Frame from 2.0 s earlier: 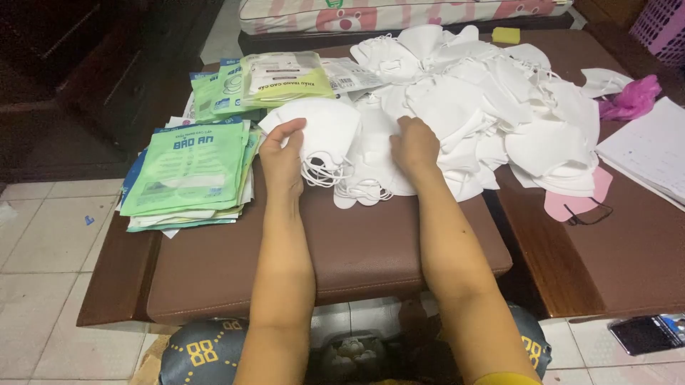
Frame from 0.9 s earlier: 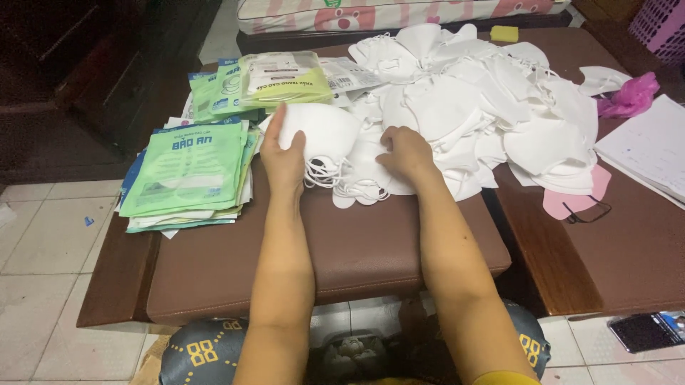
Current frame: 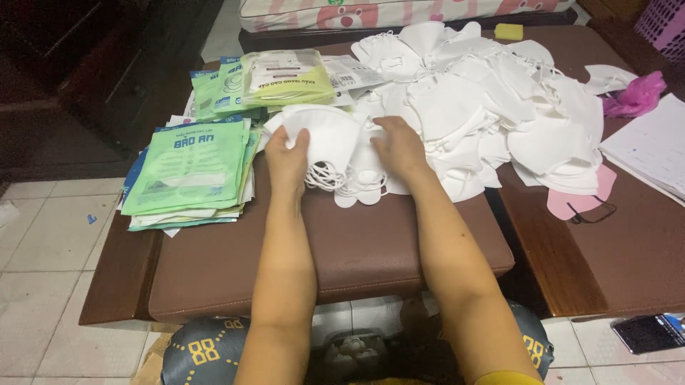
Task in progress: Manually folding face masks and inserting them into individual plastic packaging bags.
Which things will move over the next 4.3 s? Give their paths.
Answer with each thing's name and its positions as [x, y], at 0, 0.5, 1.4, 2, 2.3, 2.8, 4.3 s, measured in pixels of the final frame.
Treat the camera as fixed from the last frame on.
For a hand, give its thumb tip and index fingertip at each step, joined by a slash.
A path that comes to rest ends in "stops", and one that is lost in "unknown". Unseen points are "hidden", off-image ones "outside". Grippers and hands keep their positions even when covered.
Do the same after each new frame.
stack of folded white masks: [318, 141] [308, 136] [315, 138] [313, 144] [334, 146] [336, 146] [345, 152]
white folded face mask: [369, 155] [371, 130] [320, 127] hidden hidden hidden hidden
white folded face mask: hidden hidden [367, 154] [360, 119] [338, 135] hidden hidden
white folded face mask: hidden hidden hidden hidden [456, 104] [442, 106] [349, 143]
left hand: [312, 127]/[296, 123] [291, 134]/[296, 120] [296, 130]/[266, 102] [294, 112]/[307, 119] [321, 129]/[313, 124] [319, 134]/[315, 113] [334, 132]/[329, 130]
right hand: [376, 138]/[374, 120] [403, 113]/[406, 108] [380, 154]/[381, 132] [394, 113]/[395, 110] [411, 108]/[421, 98] [447, 120]/[483, 99] [430, 121]/[469, 102]

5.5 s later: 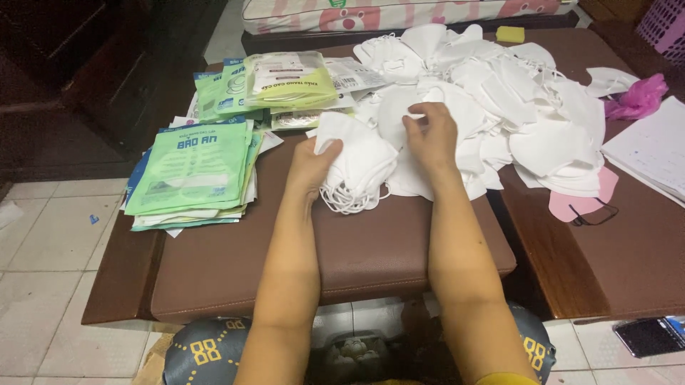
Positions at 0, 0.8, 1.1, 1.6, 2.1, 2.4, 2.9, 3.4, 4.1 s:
stack of folded white masks: [353, 160] [335, 143] [340, 155] [313, 121] [306, 115] [311, 120] [302, 122] [333, 158] [343, 163]
white folded face mask: [401, 113] [406, 94] [339, 117] [314, 106] hidden hidden hidden hidden hidden
white masks with cut-out ear flaps: [368, 188] [368, 188] [368, 188] [368, 188] [368, 188] [362, 166] [399, 116] [373, 150] [373, 146]
left hand: [345, 141]/[341, 142] [330, 132]/[320, 127] [312, 122]/[320, 127] [289, 123]/[287, 116] [282, 114]/[273, 113] [295, 117]/[279, 113] [285, 121]/[266, 114] [336, 132]/[340, 128] [341, 128]/[348, 136]
right hand: [408, 118]/[411, 110] [426, 101]/[441, 80] [356, 135]/[354, 119] [433, 99]/[465, 65] [368, 153]/[368, 138] [361, 158]/[371, 135] [423, 105]/[433, 86] [397, 114]/[400, 112] [393, 114]/[397, 108]

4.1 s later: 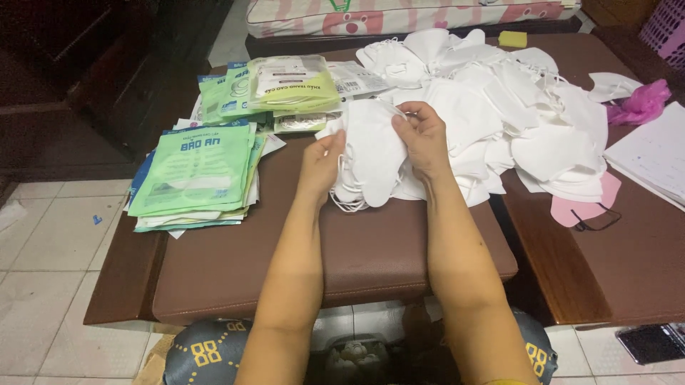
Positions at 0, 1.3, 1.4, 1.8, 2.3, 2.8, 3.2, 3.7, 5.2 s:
stack of folded white masks: [345, 166] [335, 144] [341, 144] [343, 147] [326, 130] [346, 141] [354, 144] [357, 150] [335, 132]
white masks with cut-out ear flaps: [375, 150] [395, 126] [418, 120] [380, 147] [346, 126] [361, 138] [371, 141] hidden hidden
white folded face mask: hidden hidden hidden [455, 115] [451, 112] [441, 123] [450, 109] [372, 145] hidden
left hand: [343, 130]/[350, 139] [333, 128]/[327, 132] [333, 126]/[327, 130] [349, 131]/[335, 129] [321, 125]/[299, 121] [343, 133]/[325, 124] [352, 136]/[337, 132] [354, 138]/[338, 132] [337, 127]/[316, 120]
right hand: [396, 118]/[399, 111] [433, 107]/[433, 102] [447, 100]/[448, 96] [396, 116]/[397, 112] [462, 127]/[489, 104] [477, 116]/[480, 114] [455, 109]/[467, 101] [436, 112]/[437, 107] [395, 126]/[398, 118]

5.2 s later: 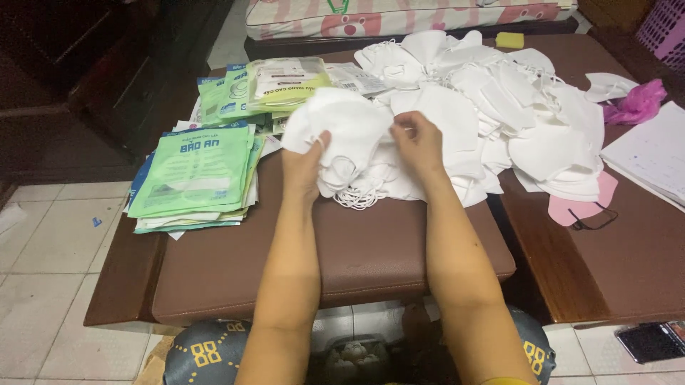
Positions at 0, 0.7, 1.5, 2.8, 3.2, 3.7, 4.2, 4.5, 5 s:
stack of folded white masks: [334, 134] [318, 134] [305, 129] [330, 135] [297, 128] [297, 127] [284, 127] [318, 137] [338, 149]
white folded face mask: hidden [370, 155] [363, 154] [334, 124] [301, 117] hidden hidden hidden hidden
white folded face mask: hidden hidden hidden hidden [356, 158] [356, 157] [373, 127] [366, 123] [363, 119]
left hand: [336, 129]/[316, 121] [309, 126]/[291, 123] [294, 123]/[277, 122] [336, 135]/[319, 130] [290, 125]/[278, 119] [292, 125]/[280, 122] [283, 124]/[266, 128] [327, 132]/[313, 125] [353, 146]/[338, 129]
right hand: [394, 127]/[396, 119] [376, 147]/[387, 131] [381, 137]/[380, 128] [351, 147]/[345, 134] [364, 164]/[369, 147] [367, 163]/[371, 150] [400, 115]/[401, 107] [399, 116]/[401, 111] [405, 114]/[410, 111]

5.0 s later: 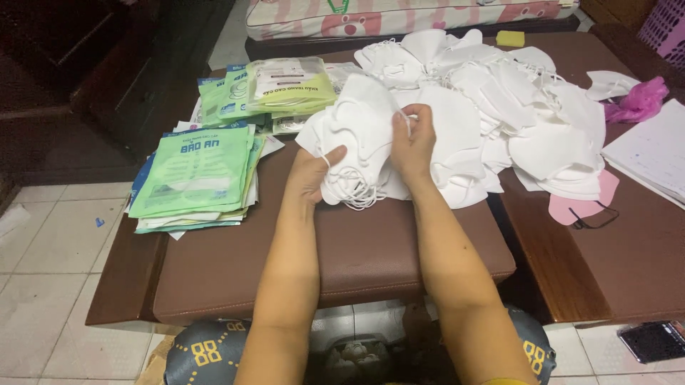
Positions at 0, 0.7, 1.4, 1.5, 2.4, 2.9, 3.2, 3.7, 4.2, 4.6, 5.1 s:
stack of folded white masks: [337, 150] [335, 149] [314, 137] [314, 139] [313, 134] [312, 133] [304, 133] [345, 154] [346, 153] [351, 154] [343, 171]
white folded face mask: [362, 120] [342, 135] hidden hidden hidden hidden hidden hidden hidden hidden hidden
white folded face mask: hidden hidden [367, 160] [372, 139] [316, 125] hidden hidden hidden hidden hidden hidden
white folded face mask: hidden hidden hidden hidden [364, 162] [363, 159] [386, 121] [348, 141] hidden hidden hidden
white mask with cut-out ear flaps: hidden hidden hidden hidden [450, 131] [450, 131] [450, 131] [450, 131] [437, 131] [436, 118] [365, 148]
left hand: [352, 147]/[338, 130] [332, 136]/[321, 126] [296, 133]/[274, 106] [297, 149]/[308, 134] [296, 125]/[291, 120] [294, 124]/[288, 120] [288, 124]/[280, 120] [337, 137]/[328, 137] [335, 136]/[326, 137] [337, 145]/[335, 118] [335, 131]/[335, 128]
right hand: [404, 115]/[409, 112] [378, 125]/[384, 117] [377, 148]/[381, 138] [393, 129]/[399, 122] [373, 151]/[378, 132] [369, 163]/[373, 151] [411, 114]/[421, 103] [380, 125]/[393, 107] [470, 116]/[477, 113] [469, 100]/[477, 97] [391, 121]/[394, 116]

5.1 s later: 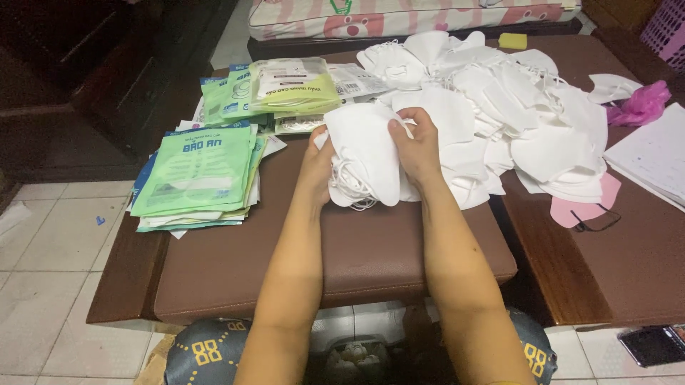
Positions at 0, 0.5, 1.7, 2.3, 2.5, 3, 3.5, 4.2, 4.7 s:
stack of folded white masks: [345, 171] [349, 163] [358, 156] [343, 139] [315, 120] [316, 133] [344, 150] [305, 129] [315, 130]
white mask with cut-out ear flaps: [367, 148] [368, 145] [367, 140] [346, 126] [318, 113] [319, 127] hidden hidden hidden
white folded face mask: hidden hidden hidden hidden [370, 166] [367, 166] [361, 129] [308, 118] hidden
white folded face mask: hidden hidden hidden hidden hidden hidden hidden [357, 168] [363, 126]
left hand: [336, 131]/[337, 128] [329, 125]/[334, 129] [341, 129]/[342, 133] [330, 128]/[318, 120] [296, 123]/[287, 120] [301, 135]/[257, 108] [332, 135]/[316, 120] [289, 124]/[282, 120] [307, 123]/[288, 122]
right hand: [392, 121]/[396, 117] [404, 120]/[405, 116] [399, 124]/[403, 120] [427, 128]/[436, 118] [386, 136]/[392, 128] [369, 156]/[375, 147] [382, 123]/[394, 110] [366, 165]/[371, 147] [381, 130]/[386, 120]

